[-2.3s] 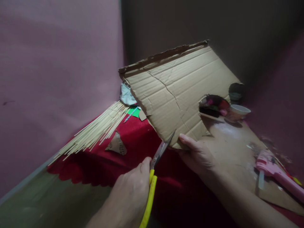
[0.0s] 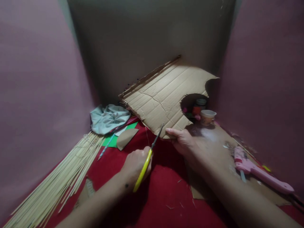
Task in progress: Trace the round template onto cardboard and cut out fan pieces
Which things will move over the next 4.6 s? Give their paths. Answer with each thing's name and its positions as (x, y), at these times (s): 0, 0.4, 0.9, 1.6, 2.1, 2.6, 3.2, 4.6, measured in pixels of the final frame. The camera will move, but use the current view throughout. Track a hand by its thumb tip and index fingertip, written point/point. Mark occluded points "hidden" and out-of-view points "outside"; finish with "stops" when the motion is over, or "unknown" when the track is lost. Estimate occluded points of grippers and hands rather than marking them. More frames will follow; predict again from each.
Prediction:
large brown cardboard sheet: (169, 94) (165, 93) (167, 88) (168, 87) (165, 89) (164, 91) (163, 96) (163, 97)
left hand: (150, 155)/(149, 158) (149, 158)/(151, 156) (152, 159)/(153, 156) (153, 158)/(154, 154) (147, 162)/(151, 160) (147, 159)/(147, 159) stops

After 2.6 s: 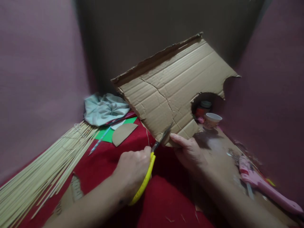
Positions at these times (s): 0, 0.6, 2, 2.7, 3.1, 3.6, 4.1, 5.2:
large brown cardboard sheet: (177, 85) (175, 90) (174, 92) (173, 98) (175, 94) (182, 90) (187, 84) (185, 88)
left hand: (146, 160)/(145, 159) (144, 161)/(146, 160) (144, 159)/(145, 158) (146, 164)/(147, 165) (148, 163)/(148, 163) (148, 162)/(149, 159) (147, 161)/(151, 137) (143, 169)/(153, 140)
right hand: (172, 136)/(175, 134) (172, 137)/(176, 134) (177, 134)/(178, 131) (178, 132)/(179, 127) (178, 131)/(179, 129) (177, 131)/(181, 128) (178, 130)/(181, 128) (179, 132)/(179, 126)

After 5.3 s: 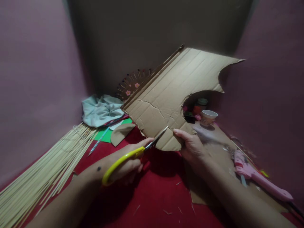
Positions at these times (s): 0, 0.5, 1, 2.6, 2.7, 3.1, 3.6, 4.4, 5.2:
large brown cardboard sheet: (175, 89) (176, 93) hidden (174, 89) (175, 87) (173, 91) (174, 91) (180, 94) (177, 92)
yellow-handled scissors: (146, 148) (149, 147) (150, 147) (150, 151) (150, 151) (152, 150) (151, 148) (149, 151) (148, 150)
left hand: (140, 168)/(150, 139) (150, 162)/(155, 137) (154, 154)/(155, 137) (159, 157)/(152, 161) unknown

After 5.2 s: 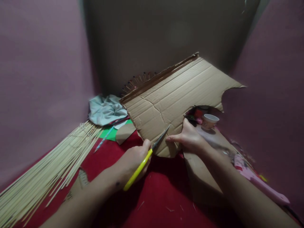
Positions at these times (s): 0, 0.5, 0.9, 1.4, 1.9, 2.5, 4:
large brown cardboard sheet: (182, 96) (180, 95) (179, 97) (174, 91) (176, 94) (178, 98) (178, 110)
yellow-handled scissors: (152, 149) (152, 149) (153, 150) (152, 147) (153, 148) (157, 156) (151, 161)
left hand: (150, 156)/(150, 154) (149, 158)/(149, 154) (154, 160)/(152, 156) (156, 153)/(151, 153) (157, 156)/(153, 155) (151, 167)/(155, 154) (155, 171)/(149, 167)

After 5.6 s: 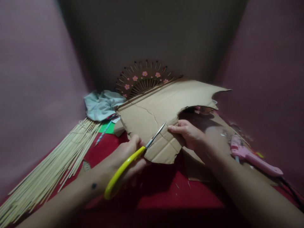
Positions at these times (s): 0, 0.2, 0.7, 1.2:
large brown cardboard sheet: (169, 106) (171, 110) (171, 110) (169, 116)
left hand: (153, 160)/(142, 153) (146, 166)/(141, 158) (148, 159)/(147, 153) (148, 154)/(149, 140)
right hand: (166, 129)/(168, 131) (165, 133)/(165, 133) (166, 134)/(164, 134) (165, 137)/(169, 138)

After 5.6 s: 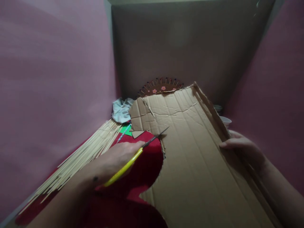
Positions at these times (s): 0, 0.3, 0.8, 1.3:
large brown cardboard sheet: (195, 158) (195, 158) (184, 153) (178, 156)
yellow-handled scissors: (142, 149) (143, 147) (144, 138) (146, 133)
left hand: (139, 154)/(145, 152) (138, 152)/(144, 149) (140, 152)/(145, 143) (138, 142)/(144, 136)
right hand: (222, 145)/(210, 133) (216, 140)/(210, 132) (208, 143)/(204, 135) (204, 152)/(200, 143)

